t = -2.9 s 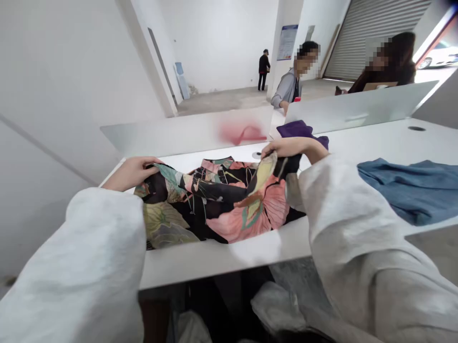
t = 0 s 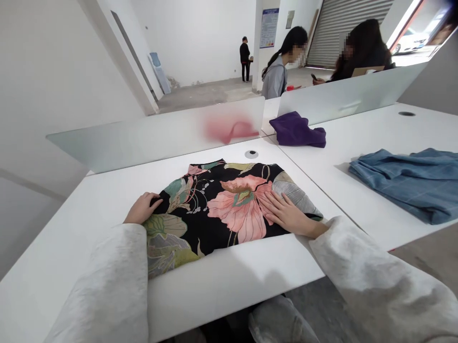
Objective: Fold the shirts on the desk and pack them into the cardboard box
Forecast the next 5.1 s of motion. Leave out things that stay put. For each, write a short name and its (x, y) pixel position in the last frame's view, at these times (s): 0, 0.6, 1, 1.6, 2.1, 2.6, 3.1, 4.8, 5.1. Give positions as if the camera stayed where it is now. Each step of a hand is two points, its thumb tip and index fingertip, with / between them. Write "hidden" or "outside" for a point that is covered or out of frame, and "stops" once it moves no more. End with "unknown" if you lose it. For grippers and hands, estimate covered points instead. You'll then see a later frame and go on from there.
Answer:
left hand: (163, 198)/(161, 198) (168, 211)/(170, 206) (180, 210)/(179, 198) (162, 212)/(154, 202) (214, 278)/(206, 250) (220, 268)/(217, 241) (191, 274)/(189, 251) (158, 222)/(164, 218) (210, 190)/(212, 181)
right hand: (268, 216)/(260, 199) (290, 241)/(272, 221) unknown

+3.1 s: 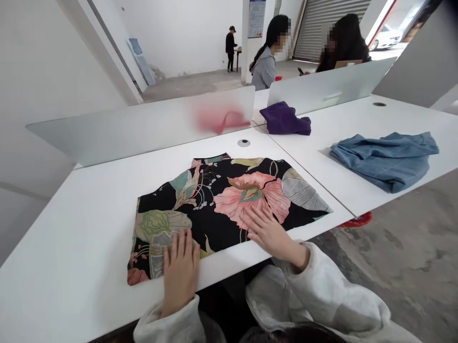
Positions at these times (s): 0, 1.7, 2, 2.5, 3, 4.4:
left hand: (194, 250)/(190, 232) (157, 209)/(163, 206) (206, 176)/(207, 168) (176, 187)/(173, 179) (157, 191)/(152, 185) (207, 179)/(209, 169)
right hand: (249, 232)/(240, 215) (266, 171)/(267, 160) (213, 180)/(206, 170) (230, 173)/(228, 165) (278, 160)/(278, 154) (214, 177)/(208, 170)

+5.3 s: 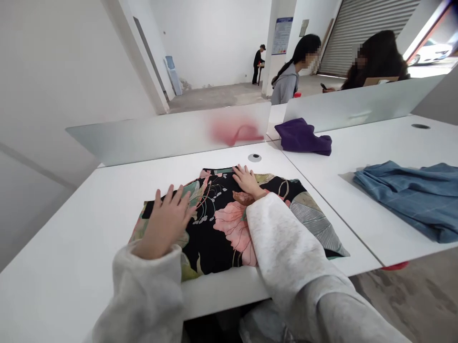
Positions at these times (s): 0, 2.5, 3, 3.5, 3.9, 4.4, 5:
black floral shirt: (230, 219) hidden hidden (174, 232) (156, 254) (160, 248) (163, 251)

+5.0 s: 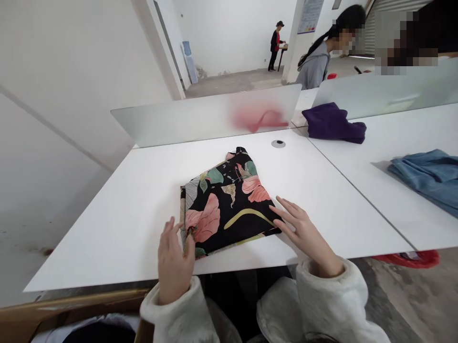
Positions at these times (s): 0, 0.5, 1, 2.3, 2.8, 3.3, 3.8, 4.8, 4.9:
left hand: (193, 237)/(188, 222) (230, 246)/(219, 220) (216, 226)/(212, 212) (261, 225)/(256, 207) (265, 226)/(258, 208) (210, 249)/(197, 231) (197, 248)/(187, 231) (195, 191)/(192, 190) (194, 190)/(193, 189)
right hand: (274, 221)/(264, 205) (254, 223)/(246, 210) (249, 178)/(245, 166) (231, 197)/(219, 191) (210, 193)/(202, 184) (193, 228)/(178, 221) (209, 182)/(206, 167) (226, 163)/(227, 162) (226, 161)/(225, 161)

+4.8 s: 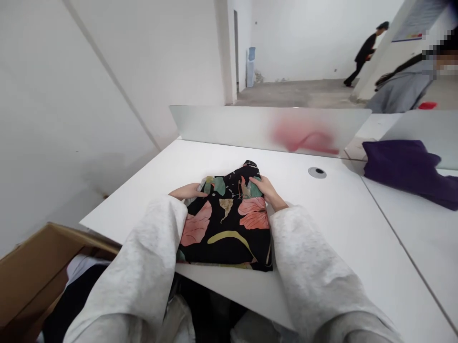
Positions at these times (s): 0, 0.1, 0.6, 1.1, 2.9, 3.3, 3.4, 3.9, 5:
black floral shirt: (227, 219) (226, 220) (174, 223) outside (105, 306) stops
left hand: (210, 195)/(209, 192) (209, 193)/(209, 192) (145, 203)/(152, 193) outside (71, 321)/(60, 319) (93, 295)/(91, 285) (92, 299)/(89, 289) (104, 281)/(98, 275) (78, 294)/(75, 284)
right hand: (249, 176)/(250, 175) (249, 174)/(249, 174) (229, 151)/(233, 148) outside (87, 309)/(84, 302) (121, 319)/(99, 322) (125, 315)/(101, 323) (129, 317)/(108, 324) (103, 337)/(92, 336)

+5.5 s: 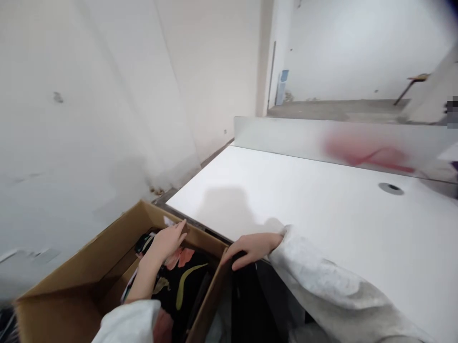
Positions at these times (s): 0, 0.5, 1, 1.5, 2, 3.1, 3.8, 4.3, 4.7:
purple shirt: (454, 167) (454, 167) (454, 167) (454, 167) outside outside (358, 211) (333, 211) (363, 205)
left hand: (183, 233)/(186, 222) (260, 227)/(265, 221) (393, 245)/(402, 249) (380, 246)/(395, 250) (380, 247)/(396, 251) (380, 154)/(377, 150) (294, 173)/(289, 169) (316, 212)/(317, 212) (293, 180)/(295, 177)
right hand: (236, 270)/(223, 265) (437, 223)/(429, 215) outside outside outside outside outside (441, 249)/(437, 247) outside

